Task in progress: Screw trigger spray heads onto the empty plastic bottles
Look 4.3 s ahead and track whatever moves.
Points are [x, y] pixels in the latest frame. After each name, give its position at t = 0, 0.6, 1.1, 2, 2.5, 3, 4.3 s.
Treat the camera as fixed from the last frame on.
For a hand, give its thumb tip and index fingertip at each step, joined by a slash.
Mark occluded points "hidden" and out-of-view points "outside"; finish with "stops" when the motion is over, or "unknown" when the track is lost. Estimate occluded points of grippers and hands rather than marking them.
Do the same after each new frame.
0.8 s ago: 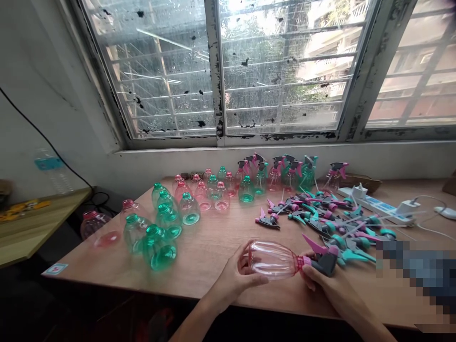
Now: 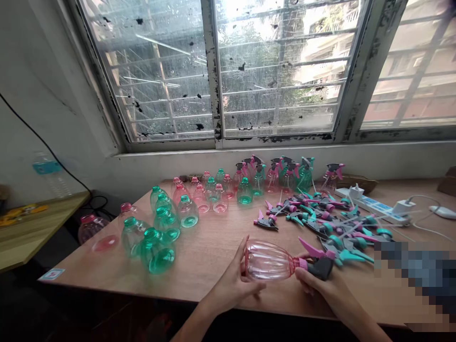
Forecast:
left hand: [268, 290]/[246, 236] [268, 286]/[246, 235] [269, 286]/[250, 235] [264, 276]/[253, 239] [269, 282]/[251, 234] stops

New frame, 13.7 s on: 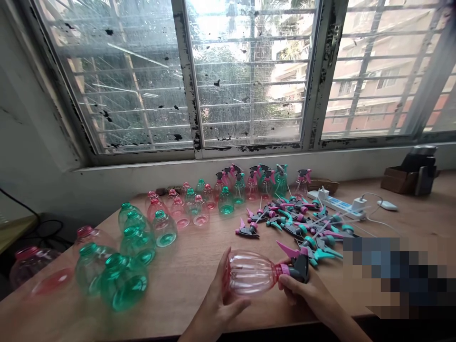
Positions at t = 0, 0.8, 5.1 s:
left hand: [248, 300]/[230, 248] [246, 296]/[228, 251] [263, 334]/[253, 279]

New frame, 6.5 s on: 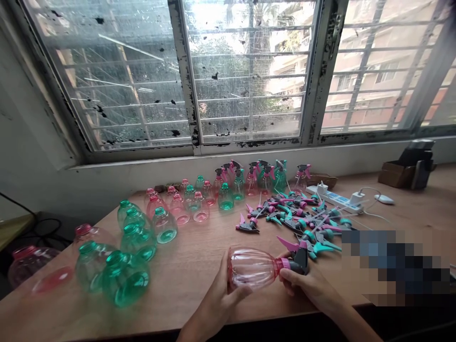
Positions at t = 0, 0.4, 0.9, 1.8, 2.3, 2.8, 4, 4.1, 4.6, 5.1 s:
left hand: [251, 288]/[232, 245] [255, 292]/[232, 242] [256, 296]/[229, 241] [251, 288]/[232, 243] [253, 290]/[235, 244] [252, 287]/[238, 246] [249, 291]/[233, 244] [250, 291]/[231, 242] [253, 294]/[231, 241] [248, 290]/[230, 245]
right hand: [281, 268]/[281, 263] [282, 262]/[282, 262] [281, 261]/[283, 265] [281, 262]/[281, 267] [281, 258]/[284, 259] [280, 262]/[283, 262] stops

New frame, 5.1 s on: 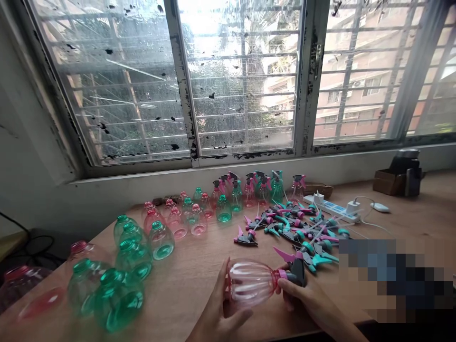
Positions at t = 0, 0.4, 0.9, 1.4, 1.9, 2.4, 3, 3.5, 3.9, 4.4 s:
left hand: [247, 307]/[228, 259] [243, 302]/[229, 259] [250, 311]/[231, 256] [252, 322]/[230, 260] [247, 308]/[227, 258] [246, 305]/[230, 261] [245, 305]/[231, 260] [249, 310]/[230, 260] [250, 311]/[231, 258] [245, 305]/[229, 260]

